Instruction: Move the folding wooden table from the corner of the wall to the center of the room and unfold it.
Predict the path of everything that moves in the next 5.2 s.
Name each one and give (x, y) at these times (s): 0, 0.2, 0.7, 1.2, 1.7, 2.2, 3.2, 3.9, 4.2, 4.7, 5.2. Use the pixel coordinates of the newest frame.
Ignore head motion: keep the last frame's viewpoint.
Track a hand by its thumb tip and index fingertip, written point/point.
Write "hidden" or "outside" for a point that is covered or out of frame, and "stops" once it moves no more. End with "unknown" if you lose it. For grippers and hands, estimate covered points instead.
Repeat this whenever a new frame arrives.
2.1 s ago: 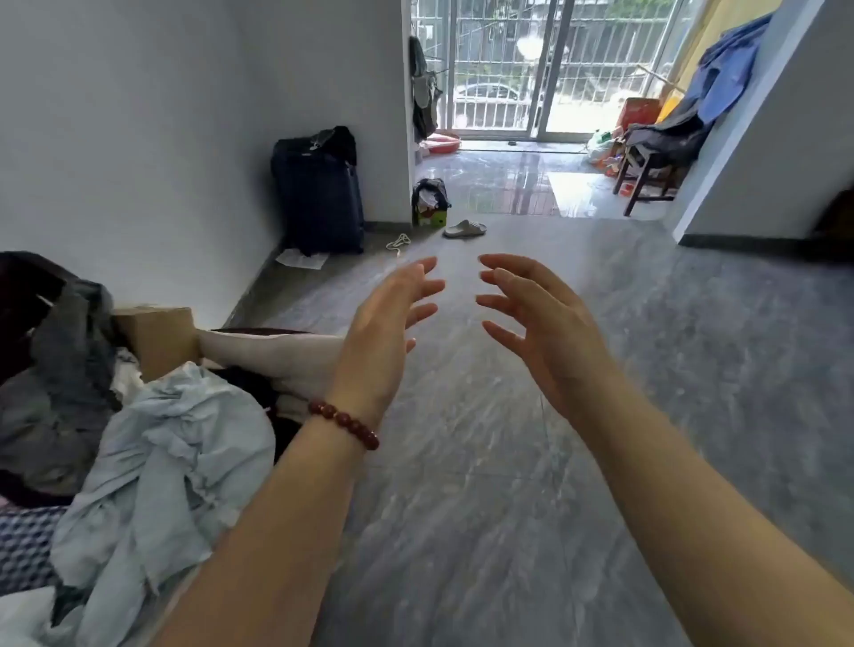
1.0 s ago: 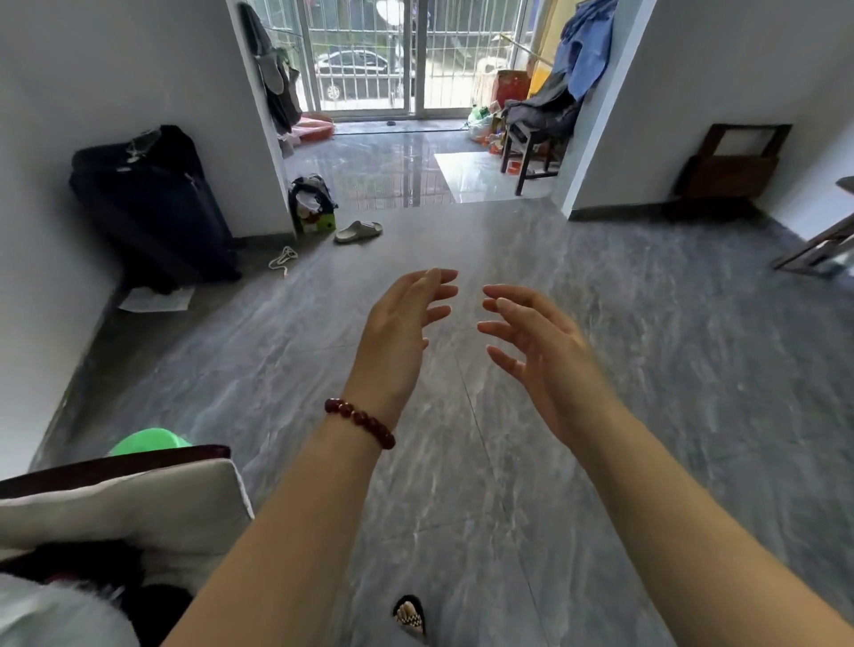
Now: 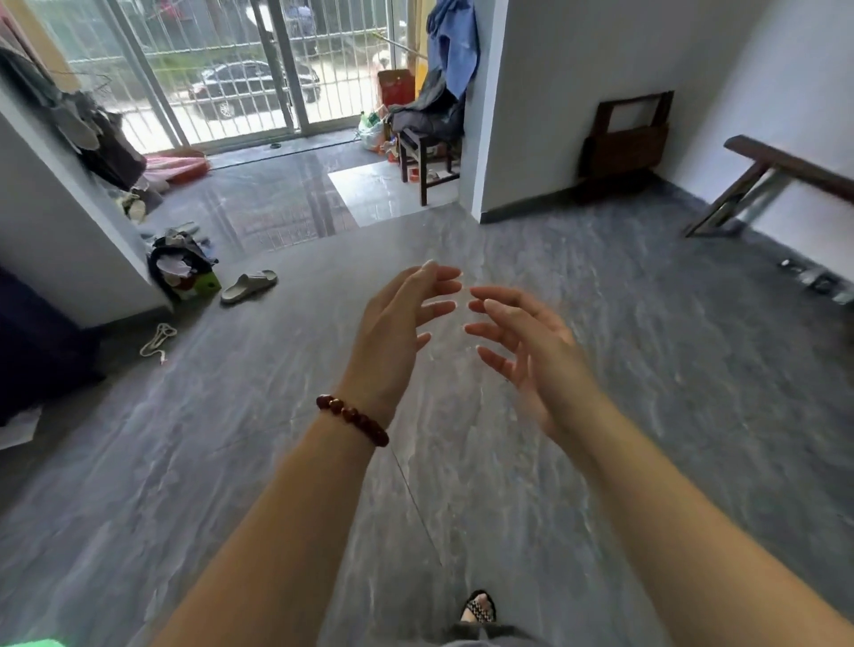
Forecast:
left hand: (428, 259)/(465, 272) (503, 228)/(533, 242) (549, 138)/(568, 148) (537, 77)/(552, 85) (591, 49)/(598, 54) (654, 30)/(661, 30) (682, 12)/(689, 10) outside outside outside outside
right hand: (484, 302)/(469, 293) (545, 256)/(528, 248) (574, 157)/(565, 154) (567, 84)/(562, 80) (618, 54)/(613, 51) (679, 27)/(676, 24) (702, 14)/(700, 8) outside outside outside outside

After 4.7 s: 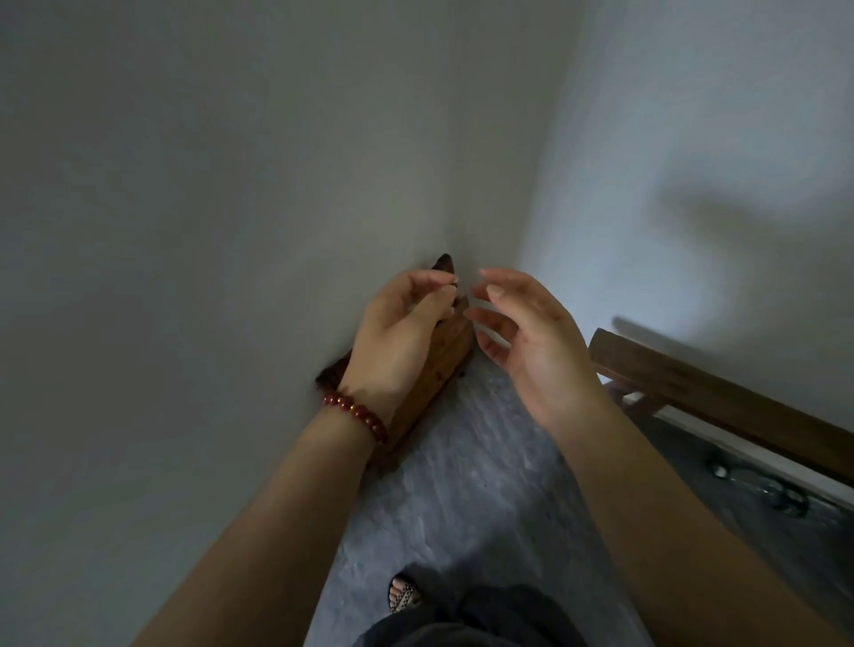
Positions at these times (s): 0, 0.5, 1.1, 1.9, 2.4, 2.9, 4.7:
dark wooden folding table: (430, 358) (430, 358) (430, 358) (430, 358) (410, 372) (414, 382) (415, 370)
left hand: (453, 285)/(460, 277) (379, 201)/(386, 193) (404, 220)/(406, 214) (390, 308)/(390, 305) (395, 342)/(377, 318) (413, 352)/(392, 329) (392, 330)/(379, 341)
right hand: (481, 289)/(476, 274) (413, 212)/(409, 190) (411, 215)/(401, 201) (391, 308)/(383, 307) (407, 327)/(386, 308) (406, 337)/(398, 329) (417, 314)/(423, 309)

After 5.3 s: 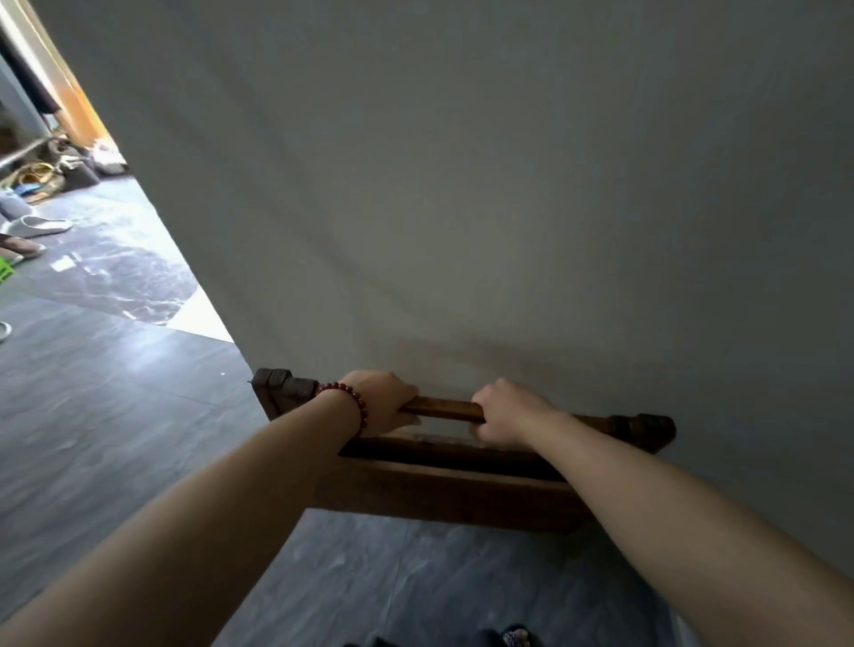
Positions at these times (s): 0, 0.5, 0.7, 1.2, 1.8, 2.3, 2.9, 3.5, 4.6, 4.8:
dark wooden folding table: (447, 464) (285, 459) (243, 446) (152, 391) outside outside outside outside outside outside
left hand: (422, 414)/(407, 406) (247, 408)/(242, 400) (202, 400)/(191, 399) (102, 367)/(94, 369) outside outside outside outside outside outside
right hand: (477, 429)/(485, 431) (306, 417)/(312, 421) (252, 404)/(265, 405) (152, 367)/(171, 369) outside/(0, 324) outside outside outside outside outside

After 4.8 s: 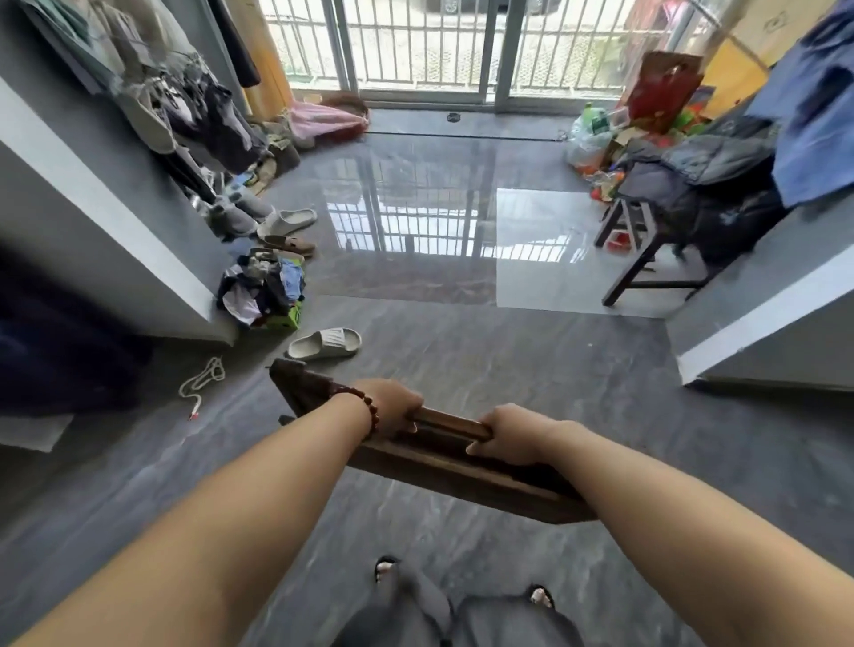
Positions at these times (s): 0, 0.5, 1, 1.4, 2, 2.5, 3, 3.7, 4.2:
dark wooden folding table: (451, 463) (548, 501) (583, 494) (538, 470) (501, 468) (501, 473) (499, 476) (495, 487) (491, 505)
left hand: (418, 421)/(411, 409) (513, 461)/(504, 449) (544, 463)/(534, 455) (508, 457)/(505, 452) (472, 463)/(470, 460) (482, 482)/(475, 486) (481, 455)/(474, 458) (479, 431)/(471, 435) (483, 449)/(474, 450)
right hand: (466, 450)/(471, 450) (568, 497)/(573, 498) (598, 491)/(608, 491) (556, 476)/(564, 474) (512, 467)/(516, 464) (515, 482)/(520, 484) (514, 454)/(521, 459) (517, 434)/(519, 442) (518, 449)/(523, 458)

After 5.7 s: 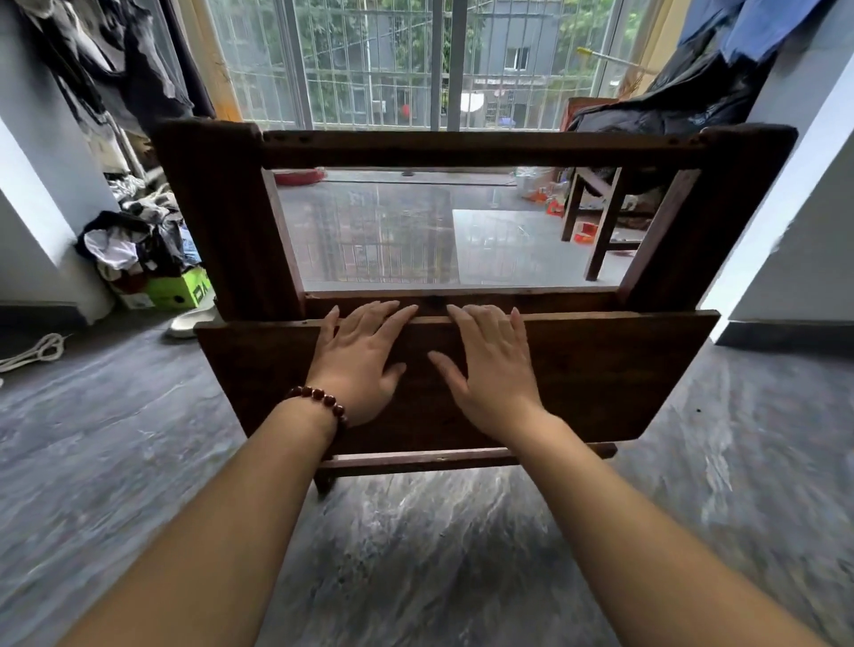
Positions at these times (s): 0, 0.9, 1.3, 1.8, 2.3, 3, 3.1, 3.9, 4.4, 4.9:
dark wooden folding table: (447, 340) (433, 358) (432, 373) (438, 365) (414, 380) (392, 377) (391, 380) (400, 378) (365, 384) (381, 376)
left hand: (406, 355)/(414, 295) (385, 329)/(374, 323) (404, 337)/(389, 331) (383, 371)/(383, 325) (331, 424)/(352, 382) (255, 404)/(263, 388) (236, 381)/(213, 372) (264, 342)/(233, 316) (277, 353)/(234, 344) (297, 374)/(283, 331)
right hand: (435, 347)/(447, 301) (405, 330)/(430, 331) (431, 302)/(445, 323) (384, 321)/(389, 336) (374, 333)/(391, 347) (266, 297)/(277, 311) (279, 300)/(278, 329) (283, 304)/(296, 321) (296, 303)/(289, 343) (313, 324)/(304, 320)

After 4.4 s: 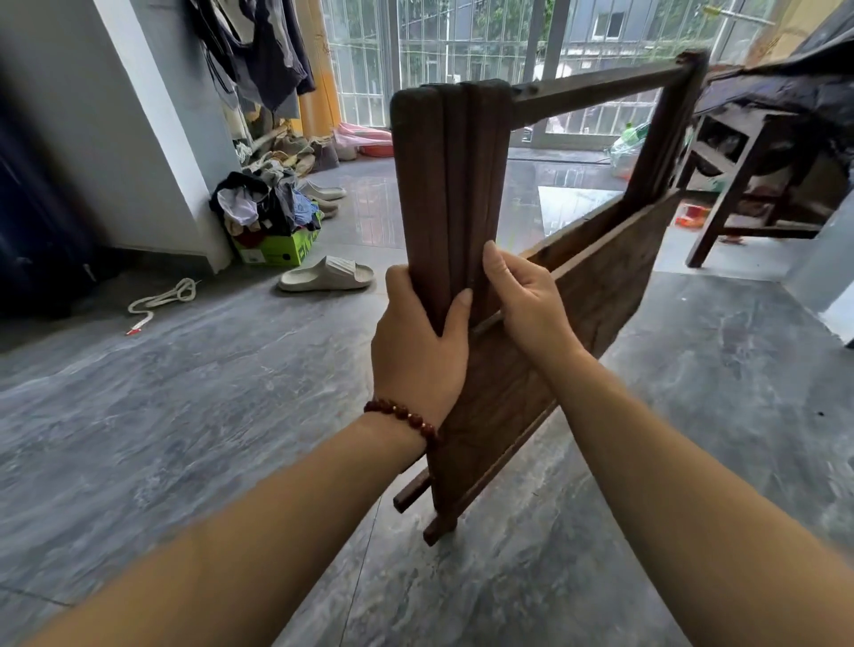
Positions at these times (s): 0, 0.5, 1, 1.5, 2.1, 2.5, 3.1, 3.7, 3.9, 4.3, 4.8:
dark wooden folding table: (540, 320) (560, 313) (541, 311) (502, 306) (506, 321) (548, 351) (537, 369) (515, 372) (514, 364) stops
left hand: (467, 284)/(433, 272) (493, 301)/(467, 267) (486, 321)/(479, 284) (468, 344)/(475, 279) (490, 359)/(504, 290) (524, 393)/(537, 328) (527, 419)/(529, 334) (527, 436)/(509, 327) (521, 430)/(521, 324) stops
right hand: (482, 242)/(460, 281) (504, 259)/(484, 259) (424, 296)/(467, 258) (417, 289)/(465, 256) (449, 312)/(496, 268) (487, 320)/(542, 289) (484, 358)/(514, 323) (475, 374)/(490, 326) (465, 369)/(484, 324) (453, 366)/(483, 316) (455, 370)/(479, 322)

